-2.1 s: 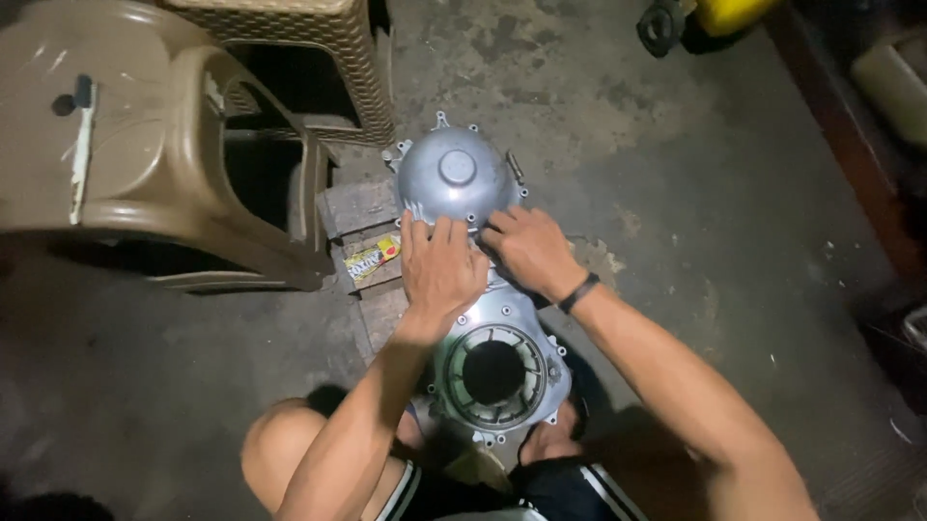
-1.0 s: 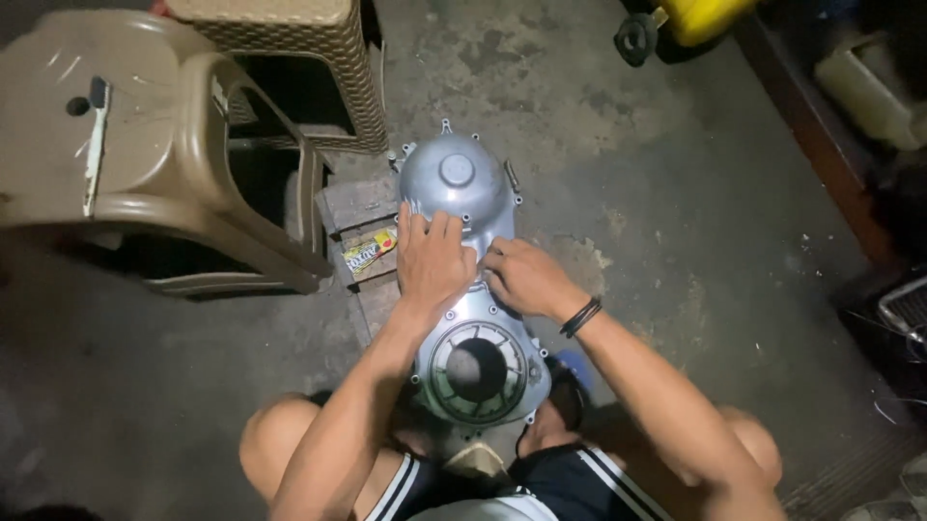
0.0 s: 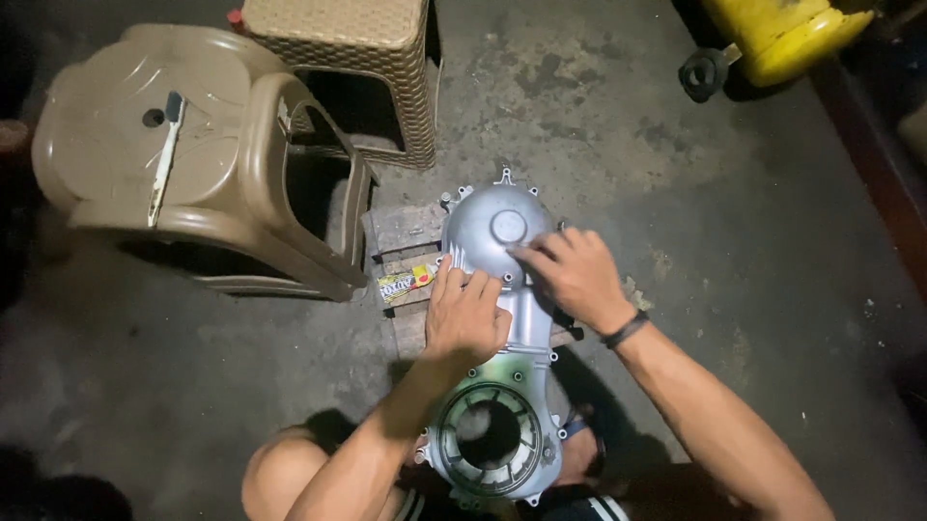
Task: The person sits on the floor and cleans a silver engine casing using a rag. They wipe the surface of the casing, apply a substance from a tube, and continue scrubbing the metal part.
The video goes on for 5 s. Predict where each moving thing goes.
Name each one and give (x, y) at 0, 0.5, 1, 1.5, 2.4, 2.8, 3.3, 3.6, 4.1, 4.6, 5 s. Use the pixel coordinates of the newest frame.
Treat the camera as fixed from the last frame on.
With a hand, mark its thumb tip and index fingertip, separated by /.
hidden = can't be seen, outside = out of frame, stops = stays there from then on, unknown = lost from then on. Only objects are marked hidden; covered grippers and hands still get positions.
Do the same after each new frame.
stained grey-white rag: (530, 265) (519, 266) (493, 272) (497, 271) (489, 270) (519, 266) (539, 259) (487, 210) (525, 230) (545, 266) (652, 274)
left hand: (501, 307)/(495, 294) (497, 310)/(497, 298) (495, 313)/(497, 290) (496, 312)/(494, 307) (492, 312)/(493, 308) (495, 310)/(496, 302) (494, 315)/(493, 308) (500, 309)/(493, 305) (490, 317)/(491, 309) (485, 303)/(482, 293) (608, 334)/(605, 306)
right hand: (532, 262)/(520, 251) (518, 263)/(511, 254) (509, 280)/(503, 275) (510, 259)/(506, 265) (499, 261)/(500, 266) (494, 193)/(506, 188) (544, 208)/(554, 211) (493, 204)/(496, 211) (527, 221)/(526, 222) (559, 248)/(558, 242) (706, 247)/(714, 243)

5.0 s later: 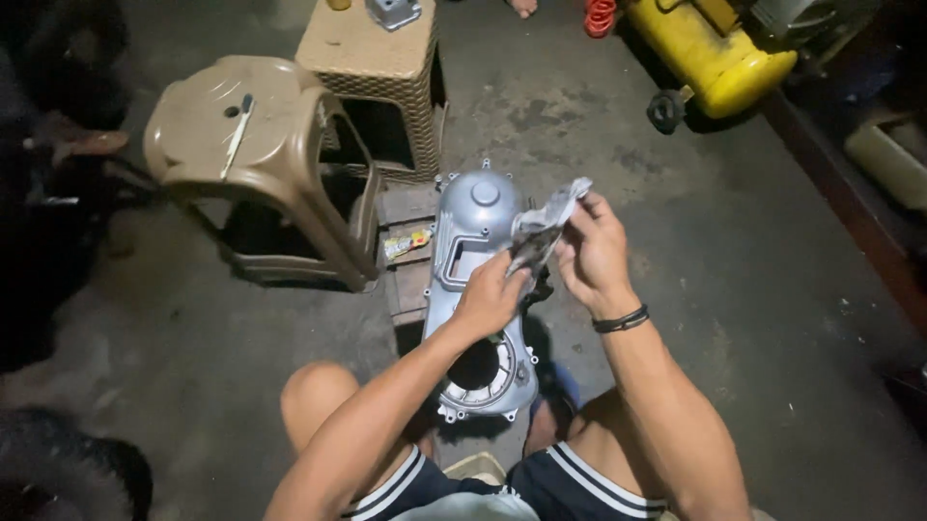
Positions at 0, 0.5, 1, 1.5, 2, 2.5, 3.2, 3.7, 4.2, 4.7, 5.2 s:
stained grey-white rag: (546, 224) (570, 264) (592, 256) (614, 254) (532, 257) (497, 248) (529, 251) (578, 278) (555, 267) (542, 304) (542, 269)
left hand: (526, 273)/(526, 259) (528, 312)/(498, 323) (535, 295)/(539, 287) (522, 272)/(540, 278) (417, 245)/(477, 213) (464, 264)/(527, 259) (508, 272)/(507, 259) (537, 281)/(526, 268) (524, 287)/(501, 281) (523, 283)/(537, 271) (510, 264)/(505, 247)
right hand: (569, 199)/(573, 196) (589, 234)/(576, 248) (600, 232)/(606, 241) (674, 225)/(665, 215) (561, 230)/(558, 222) (509, 221)/(508, 218) (550, 238)/(557, 230) (593, 242)/(598, 229) (593, 239)/(603, 223) (576, 253)/(572, 245) (581, 246)/(577, 241)

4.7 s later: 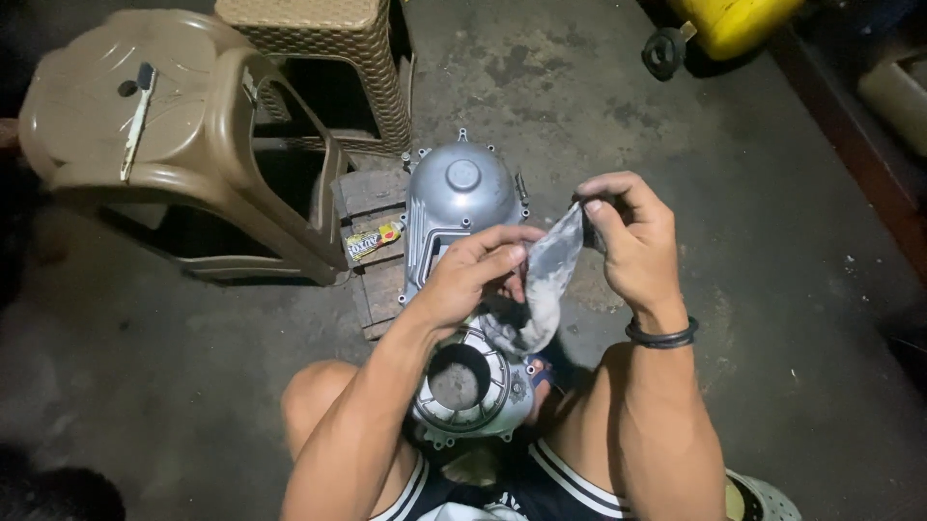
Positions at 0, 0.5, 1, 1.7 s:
stained grey-white rag: (547, 275) (545, 228) (525, 249) (539, 246)
left hand: (521, 251)/(538, 231) (502, 224)/(493, 201) (478, 217)/(467, 178) (486, 238)/(497, 198)
right hand: (589, 204)/(583, 193) (597, 197)/(591, 189) (551, 238)/(557, 224) (602, 219)/(593, 220)

